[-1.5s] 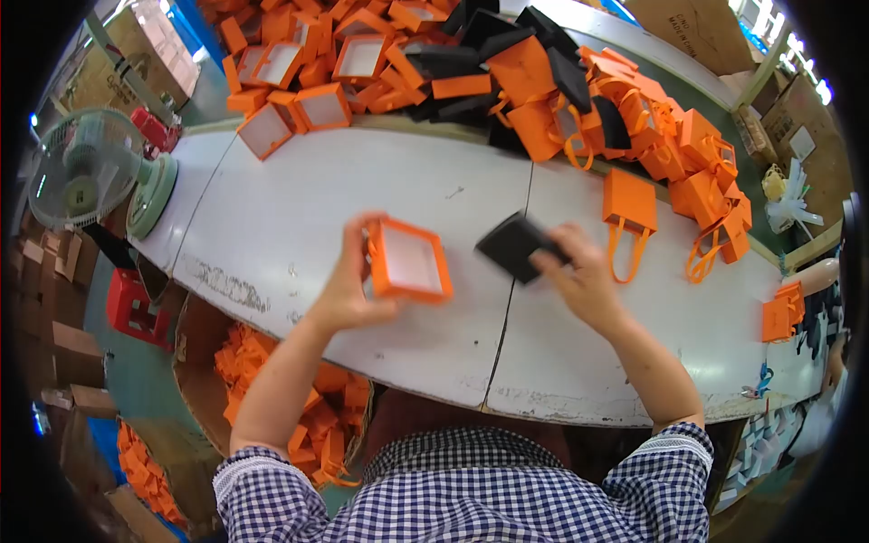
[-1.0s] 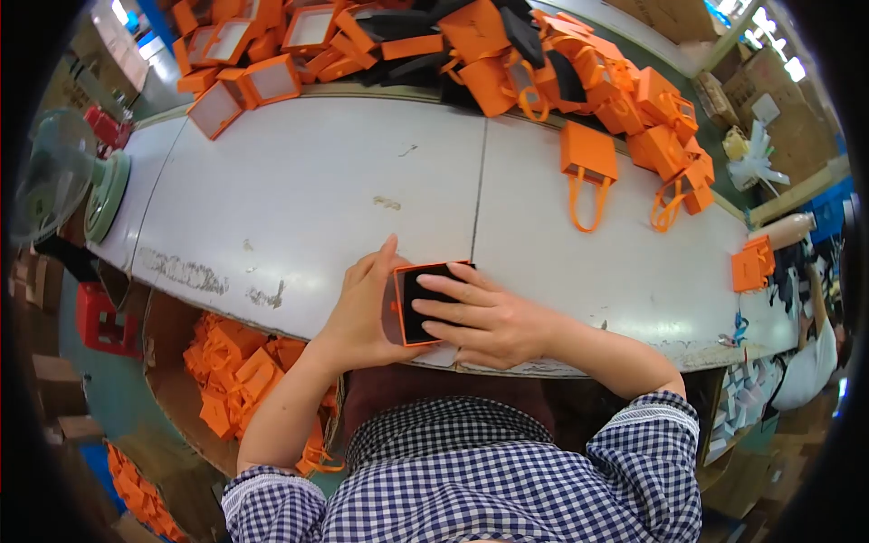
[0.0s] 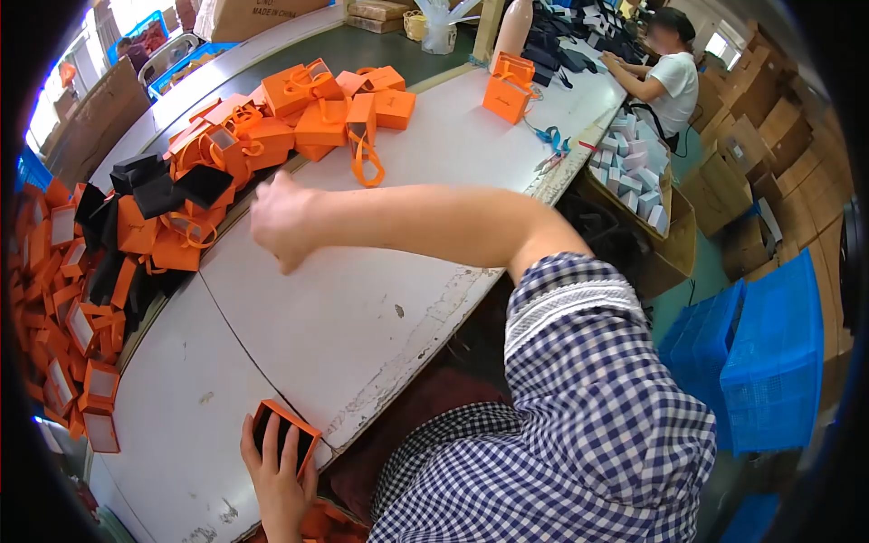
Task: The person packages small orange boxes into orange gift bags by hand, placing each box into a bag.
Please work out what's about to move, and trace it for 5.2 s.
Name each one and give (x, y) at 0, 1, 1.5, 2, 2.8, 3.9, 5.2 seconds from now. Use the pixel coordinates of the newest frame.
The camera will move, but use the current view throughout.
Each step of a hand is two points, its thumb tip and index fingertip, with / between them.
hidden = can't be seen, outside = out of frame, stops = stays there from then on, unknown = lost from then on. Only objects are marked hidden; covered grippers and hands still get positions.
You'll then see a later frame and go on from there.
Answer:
orange box tray: (284, 438) (276, 456) (258, 461) (275, 487) hidden hidden hidden
black foam insert: (282, 438) (274, 456) (258, 461) (275, 487) hidden hidden hidden
orange gift bag with ribbon handles: (275, 266) (328, 378) (310, 379) (303, 425) (296, 520) outside hidden
pile of orange gift bags: (278, 122) (278, 122) (278, 122) (278, 122) (278, 122) (278, 122) (304, 175)
left hand: (302, 463)/(292, 432) (306, 475)/(267, 449) (298, 479)/(227, 450) (314, 506)/(235, 467) (348, 522)/(242, 505) outside (178, 87)/(161, 98)
right hand: (275, 259)/(265, 231) (283, 368)/(280, 350) (362, 392)/(335, 359) (357, 428)/(319, 397) (359, 501)/(293, 486) (292, 428)/(267, 425) (369, 99)/(380, 89)

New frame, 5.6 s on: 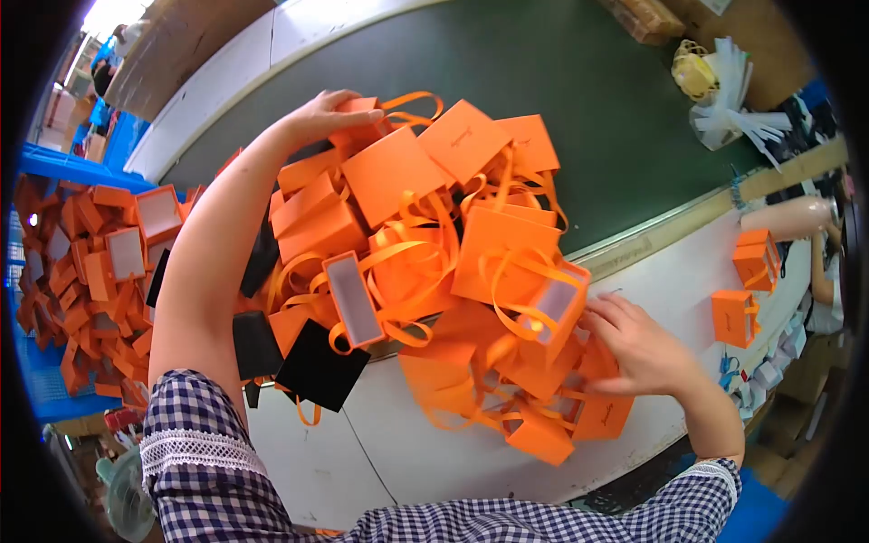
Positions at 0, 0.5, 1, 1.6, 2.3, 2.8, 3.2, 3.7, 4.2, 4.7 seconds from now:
orange box tray: hidden hidden hidden hidden (191, 417) (191, 417) (191, 417) (191, 417) (191, 417) (194, 475)
black foam insert: hidden hidden hidden hidden hidden (425, 515) (425, 515) (450, 521) (409, 494) (411, 491)
pile of orange gift bags: (462, 265) (465, 294) (421, 304) (427, 325) (427, 325) (423, 347) (419, 412) stops
pile of orange box trays: (88, 278) (88, 278) (88, 278) (181, 301) (168, 367) (182, 383) (206, 424) stops
pile of black foam inserts: (272, 326) (235, 277) (159, 335) (343, 257) (303, 410) (279, 427) stops
left hand: (379, 119)/(363, 106) (315, 230)/(314, 171) (214, 478)/(194, 424) (159, 407)/(172, 393) (218, 453)/(223, 431) (306, 475)/(260, 457) (312, 488)/(266, 480) (271, 492)/(236, 502) (219, 463)/(203, 473) (198, 452)/(188, 460)
right hand: (599, 376)/(599, 328) (377, 110)/(388, 119) (269, 280)/(273, 273) (237, 165)/(245, 160) (165, 381)/(166, 346) (428, 470)/(398, 457) (447, 518)/(407, 503) (452, 522)/(434, 507) (420, 500)/(408, 494) (419, 500)/(409, 490)

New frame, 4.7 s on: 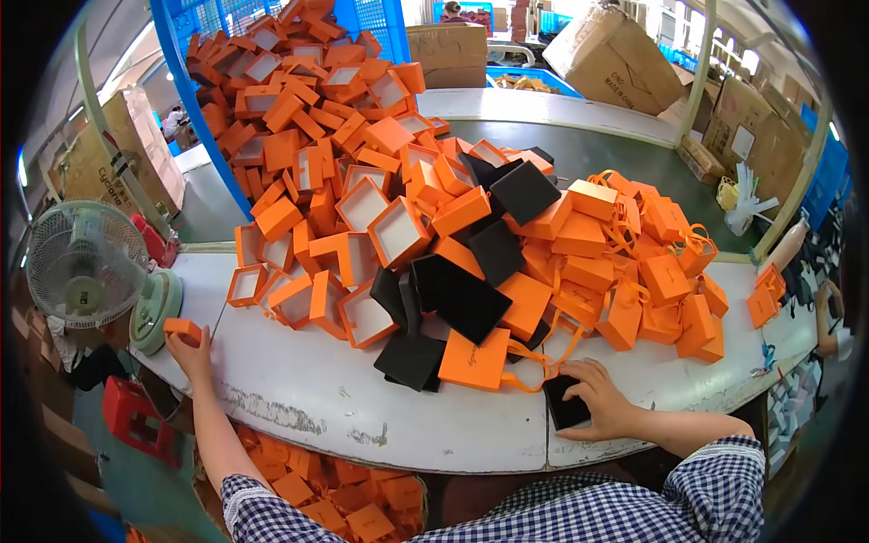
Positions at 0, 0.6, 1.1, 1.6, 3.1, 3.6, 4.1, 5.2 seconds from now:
orange box tray: (183, 331) (285, 389) (519, 439) (523, 430) (536, 448) (532, 467) hidden hidden
black foam insert: (566, 402) (567, 400) (524, 446) (532, 434) (547, 455) (541, 474) hidden hidden
orange gift bag with ribbon handles: (621, 316) (621, 316) (621, 316) (619, 317) (603, 414) (589, 441) (460, 508) hidden
orange box tray: hidden hidden hidden hidden hidden hidden (351, 355) (287, 354)
left hand: (202, 329)/(178, 327) (303, 419)/(249, 373) (530, 472)/(487, 424) (544, 469)/(554, 434) (553, 491)/(532, 431) (550, 509)/(533, 437) (505, 535)/(416, 482) (316, 357)/(272, 326)
right hand: (559, 433)/(567, 398) (566, 427)/(568, 395) (521, 479)/(514, 444) (607, 350)/(626, 309) (624, 446)/(639, 408) (609, 470)/(620, 433) (480, 534)/(468, 501) (520, 348)/(517, 311)

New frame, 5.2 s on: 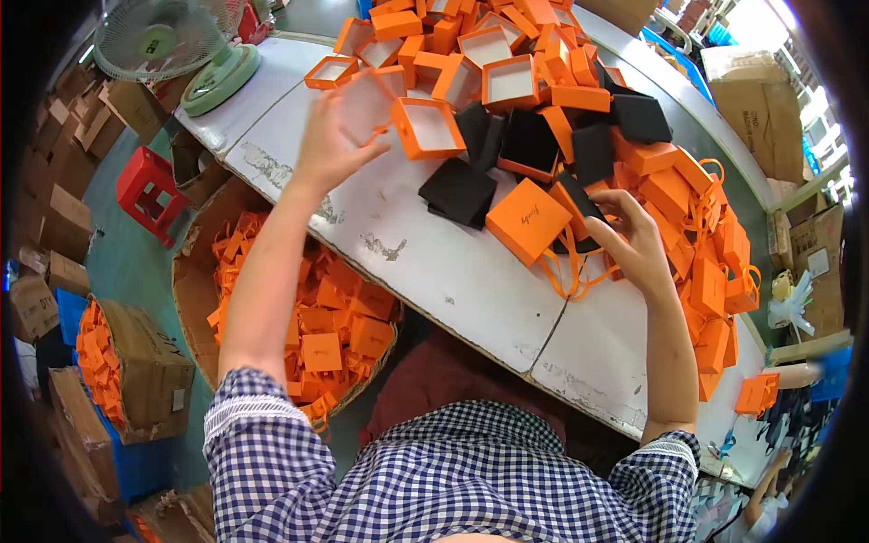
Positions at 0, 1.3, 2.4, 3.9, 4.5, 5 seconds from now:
orange box tray: (364, 106) (513, 350) (546, 330) hidden hidden hidden
black foam insert: (581, 201) (508, 350) (515, 320) hidden hidden hidden
orange gift bag with ribbon handles: (528, 220) (528, 220) (626, 370) (498, 384) hidden hidden
orange box tray: (429, 128) (429, 128) (429, 128) (429, 128) (534, 281) (530, 334)
black foam insert: hidden hidden (604, 245) (604, 245) (600, 249) (538, 337)
left hand: (377, 144)/(350, 97) (495, 391)/(523, 366) (495, 357)/(504, 342) (485, 434)/(502, 323) (514, 307)/(506, 242) (517, 367)/(527, 279)
right hand: (581, 231)/(592, 202) (559, 268)/(573, 221) (631, 370)/(655, 352) (522, 427)/(537, 382) (590, 256)/(608, 245) (547, 311)/(547, 301)

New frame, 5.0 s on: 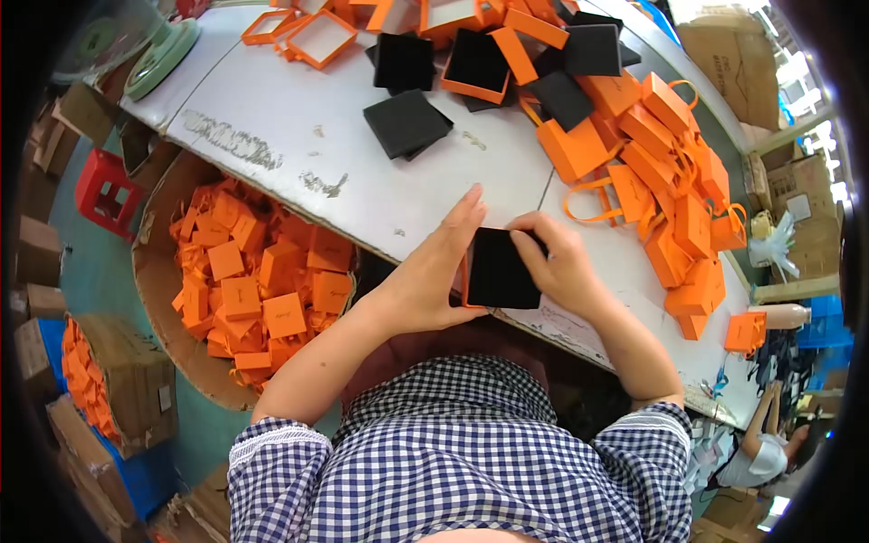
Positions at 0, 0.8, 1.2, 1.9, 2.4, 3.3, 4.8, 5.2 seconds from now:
orange box tray: (497, 269) (486, 246) (476, 237) (467, 235) (464, 243) (492, 305) hidden hidden
black foam insert: (505, 269) (488, 245) (476, 235) (469, 235) (462, 242) (491, 305) hidden hidden
orange gift bag with ribbon handles: (573, 147) (563, 144) (625, 189) (589, 257) (579, 273) (567, 304) hidden hidden
orange box tray: (322, 38) (322, 38) (322, 38) (322, 38) (322, 38) (322, 38) (322, 39) (390, 153)
black foam insert: hidden hidden hidden hidden (583, 143) (583, 143) (572, 126) (590, 188)
orange gift bag with ribbon handles: (631, 193) (631, 193) (631, 193) (631, 193) (631, 193) (631, 193) hidden (608, 241)
left hand: (485, 306)/(484, 200) (480, 290)/(495, 274) (492, 281)/(486, 267) (485, 286)/(468, 262) (464, 308)/(428, 200) (465, 359)/(487, 246) (322, 76)/(309, 52) (378, 193)/(352, 158)
right hand: (512, 239)/(511, 227) (565, 166)/(578, 122) (636, 197)/(640, 169) (565, 250)/(563, 204) (583, 230)/(589, 226) (583, 352)/(613, 324) (596, 158)/(589, 124) (602, 195)/(595, 177)

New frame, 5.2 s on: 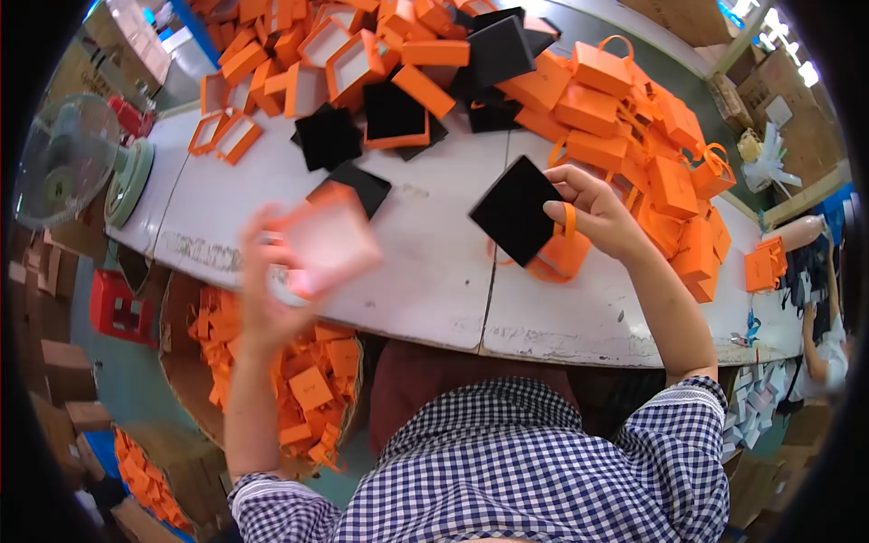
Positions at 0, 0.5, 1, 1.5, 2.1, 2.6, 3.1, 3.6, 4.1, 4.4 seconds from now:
orange box tray: (326, 244) (460, 300) (464, 301) (461, 301) (417, 292) (411, 291) (445, 338) hidden hidden hidden
black foam insert: (520, 210) (474, 316) (465, 307) (460, 303) (416, 295) (409, 295) (443, 345) hidden hidden hidden
orange gift bag with ribbon handles: (561, 252) (558, 244) (556, 262) (556, 264) (541, 257) (546, 261) (523, 320) (378, 365) (233, 376) hidden
orange box tray with black foam: (395, 114) (395, 114) (395, 114) (395, 114) (395, 114) (395, 114) (395, 114) (395, 114) (389, 131) (456, 266)
left hand: (330, 280)/(295, 259) (453, 337)/(454, 262) (448, 341)/(449, 257) (445, 339)/(449, 307) (417, 328)/(411, 280) (420, 337)/(386, 264) (462, 390)/(448, 287) (413, 401)/(351, 321) (267, 384)/(201, 361) (274, 364)/(198, 340)
right hand: (543, 206)/(532, 189) (497, 274)/(478, 270) (489, 351)/(479, 331) (575, 299)/(546, 236) (530, 230)/(527, 218) (568, 304)/(588, 272) (544, 371)/(572, 327) (406, 402)/(388, 349) (416, 160)/(413, 152) (490, 303)/(485, 297)

